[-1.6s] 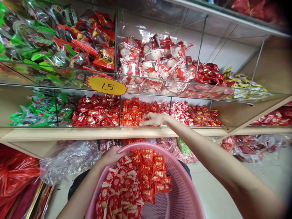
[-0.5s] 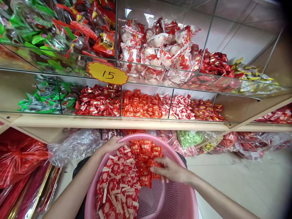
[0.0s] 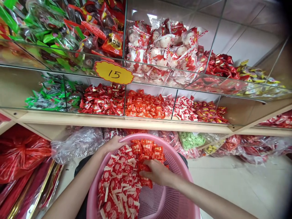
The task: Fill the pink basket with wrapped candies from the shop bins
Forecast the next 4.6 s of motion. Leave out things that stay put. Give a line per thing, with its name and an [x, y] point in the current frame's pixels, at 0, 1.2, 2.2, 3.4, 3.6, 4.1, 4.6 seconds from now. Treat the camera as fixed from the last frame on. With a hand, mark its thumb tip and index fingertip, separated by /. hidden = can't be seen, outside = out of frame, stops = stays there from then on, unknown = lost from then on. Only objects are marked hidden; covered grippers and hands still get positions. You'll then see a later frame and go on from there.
orange-red wrapped candy: [145, 168] [145, 166] [151, 172] hidden hidden hidden hidden
right hand: [140, 173]/[144, 171] [145, 169]/[143, 162] [147, 189]/[144, 176] [145, 169]/[135, 159] [149, 163]/[143, 157] [155, 162]/[153, 159] [151, 163]/[148, 165]

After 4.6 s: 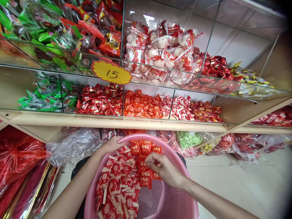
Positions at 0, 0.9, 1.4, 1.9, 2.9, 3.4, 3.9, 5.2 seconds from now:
pink plastic basket: [141, 184] [142, 175] [143, 169] [143, 168] [142, 172] stops
orange-red wrapped candy: hidden hidden hidden hidden [139, 111] [150, 127] [147, 150] hidden
right hand: [149, 163]/[147, 165] [146, 111]/[142, 110] [143, 116]/[138, 114] [146, 112]/[144, 108] [142, 118]/[141, 115] [150, 133]/[154, 132] [149, 159]/[151, 155] [141, 146]/[146, 138]

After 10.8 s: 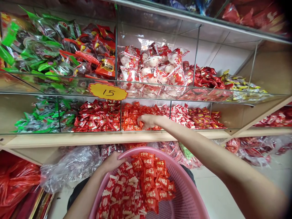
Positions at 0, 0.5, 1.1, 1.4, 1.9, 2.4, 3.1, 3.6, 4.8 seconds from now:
pink plastic basket: [149, 191] [149, 192] [148, 194] [148, 196] [148, 199] [147, 200] [146, 196] [146, 193] [145, 188]
orange-red wrapped candy: hidden hidden [140, 123] [159, 127] [176, 184] [169, 173] [170, 171] [169, 170] [165, 168]
right hand: [144, 129]/[141, 126] [142, 130]/[138, 127] [142, 129]/[144, 126] [159, 135]/[161, 134] [181, 187]/[181, 187] [175, 180]/[174, 180] [172, 175]/[175, 176] [179, 173]/[172, 171] [173, 171]/[169, 169]

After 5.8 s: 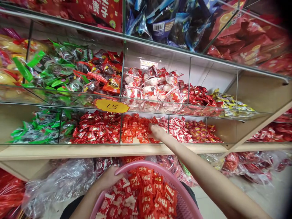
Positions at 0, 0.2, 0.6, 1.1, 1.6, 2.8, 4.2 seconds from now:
pink plastic basket: [146, 198] [146, 199] [147, 199] [147, 200] [147, 208] [145, 208] [145, 203]
orange-red wrapped candy: hidden hidden hidden hidden [147, 129] [174, 180] [170, 179]
right hand: [150, 137]/[150, 129] [149, 137]/[149, 130] [146, 133]/[149, 130] [149, 136]/[147, 131] [148, 137]/[147, 131] [174, 185]/[175, 183] [169, 186]/[169, 180]

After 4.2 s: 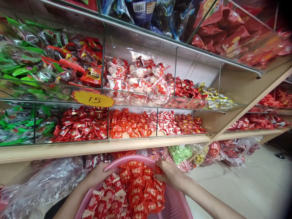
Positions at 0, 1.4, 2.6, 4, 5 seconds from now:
right hand: [157, 176]/[157, 171] [145, 130]/[145, 131] [143, 133]/[143, 129] [147, 130]/[144, 129] [139, 130]/[142, 126]

